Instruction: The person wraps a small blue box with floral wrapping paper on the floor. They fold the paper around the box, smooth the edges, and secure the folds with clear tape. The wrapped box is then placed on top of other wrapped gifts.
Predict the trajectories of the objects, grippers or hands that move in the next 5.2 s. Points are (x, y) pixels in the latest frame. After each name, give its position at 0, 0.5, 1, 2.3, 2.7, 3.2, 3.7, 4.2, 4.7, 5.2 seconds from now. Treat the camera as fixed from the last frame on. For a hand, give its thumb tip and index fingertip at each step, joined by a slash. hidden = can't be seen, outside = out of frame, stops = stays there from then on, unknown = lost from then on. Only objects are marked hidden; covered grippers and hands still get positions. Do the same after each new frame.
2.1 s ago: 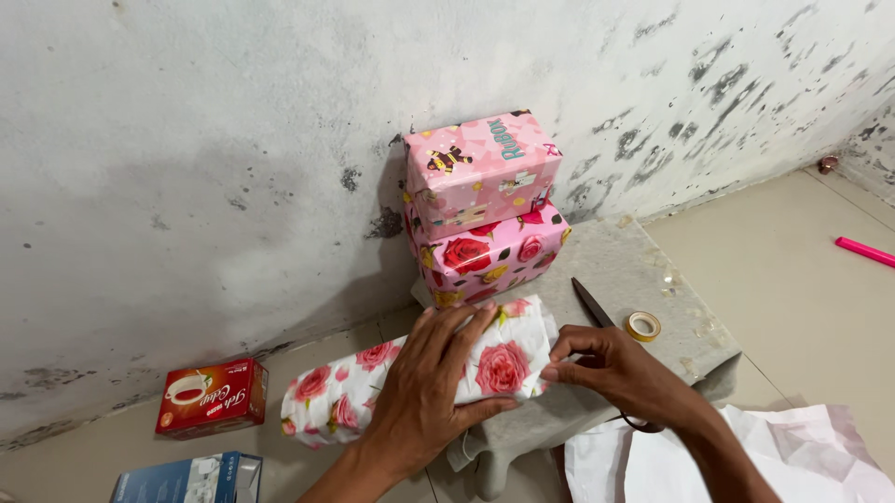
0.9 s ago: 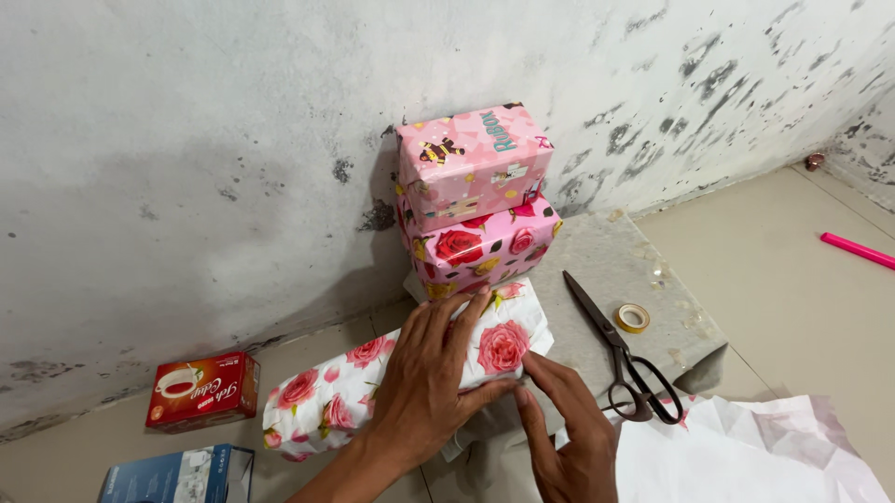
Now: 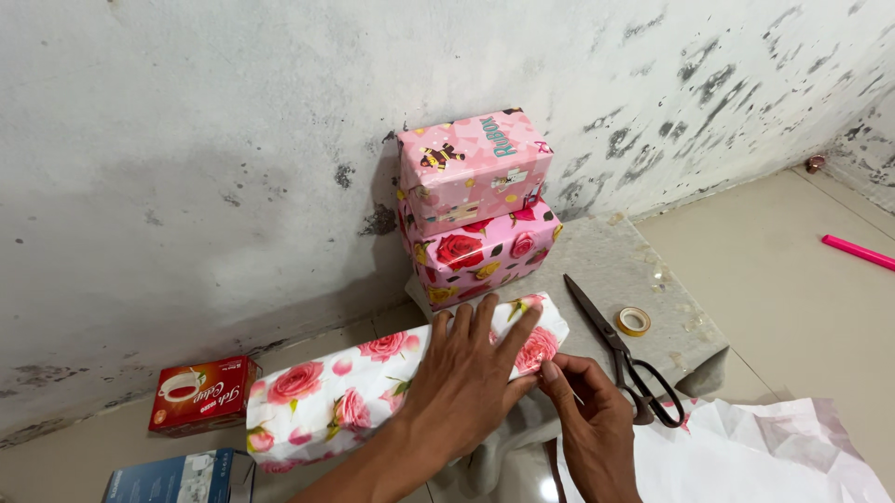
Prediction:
long box in white rose-print wrapping paper: (406, 383) (405, 384) (405, 385) (399, 388) (427, 358) (442, 330) (429, 338) (472, 343) (486, 338) (494, 347)
left hand: (534, 381)/(531, 302) (535, 379)/(539, 310) (531, 375)/(539, 320) (531, 378)/(533, 327) (499, 354)/(478, 294) (510, 377)/(468, 294) (509, 386)/(464, 300) (485, 379)/(452, 291) (469, 344)/(453, 278) (488, 357)/(482, 292)
right hand: (550, 370)/(541, 361) (546, 372)/(538, 354) (538, 377)/(528, 348) (531, 381)/(536, 349) (514, 392)/(530, 341) (546, 312)/(536, 291) (533, 340)/(515, 277) (492, 371)/(505, 307) (446, 392)/(529, 293) (478, 378)/(526, 308)

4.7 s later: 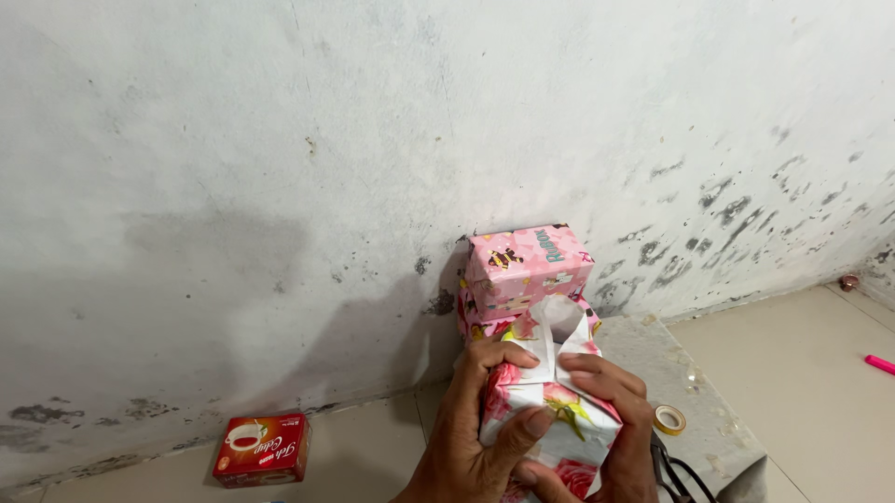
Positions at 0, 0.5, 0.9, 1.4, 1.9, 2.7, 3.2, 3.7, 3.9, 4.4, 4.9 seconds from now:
long box in white rose-print wrapping paper: (551, 412) (554, 422) (558, 414) (543, 387) (554, 390) (553, 396) (552, 432) (546, 440) (542, 445) (545, 433) (555, 438)
left hand: (542, 414)/(525, 360) (554, 428)/(547, 374) (565, 453)/(542, 375) (580, 444)/(501, 327) (536, 406)/(515, 369) (501, 379)/(493, 339) (497, 393)/(526, 358) (498, 404)/(527, 367) (513, 393)/(537, 370) (502, 375)/(530, 344) (497, 381)/(509, 371)
right hand: (512, 456)/(586, 379) (535, 450)/(580, 392) (544, 453)/(574, 392) (554, 390)/(637, 358) (532, 434)/(545, 378) (553, 449)/(534, 386) (560, 494)/(527, 434) (568, 492)/(521, 445) (564, 491)/(516, 453) (564, 494)/(522, 436) (574, 500)/(535, 444)

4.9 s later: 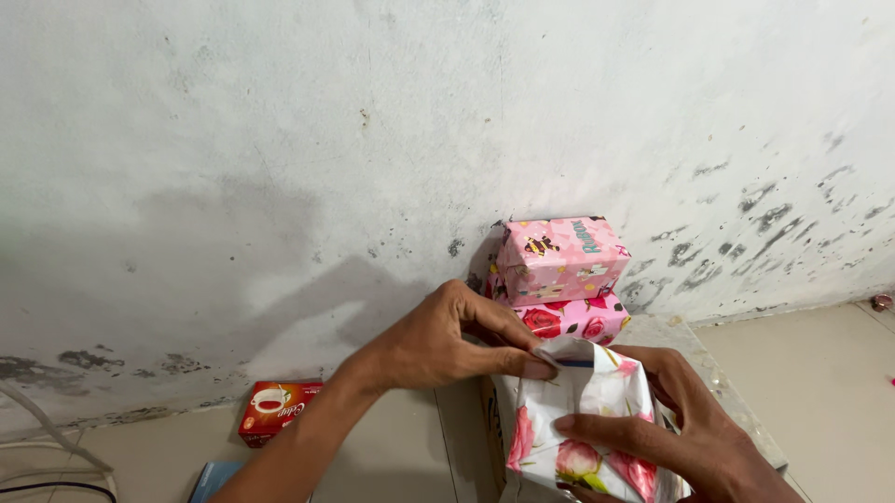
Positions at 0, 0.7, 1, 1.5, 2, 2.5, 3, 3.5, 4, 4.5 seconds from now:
long box in white rose-print wrapping paper: (585, 423) (585, 421) (583, 422) (575, 425) (578, 427) (577, 433) (594, 437) (593, 442) (589, 444) (587, 437)
left hand: (530, 363)/(542, 355) (558, 359)/(546, 366) (562, 359)/(544, 368) (589, 376)/(585, 366) (535, 373)/(586, 346) (567, 365)/(606, 368) (566, 392)/(604, 386) (624, 397)/(618, 361) (605, 384)/(603, 372) (558, 405)/(580, 357)
right hand: (599, 485)/(562, 428) (596, 486)/(560, 430) (592, 487)/(560, 430) (597, 487)/(553, 435) (591, 493)/(548, 437) (594, 496)/(557, 438) outside/(571, 446) outside/(569, 445) (595, 502)/(557, 443) outside/(564, 449)

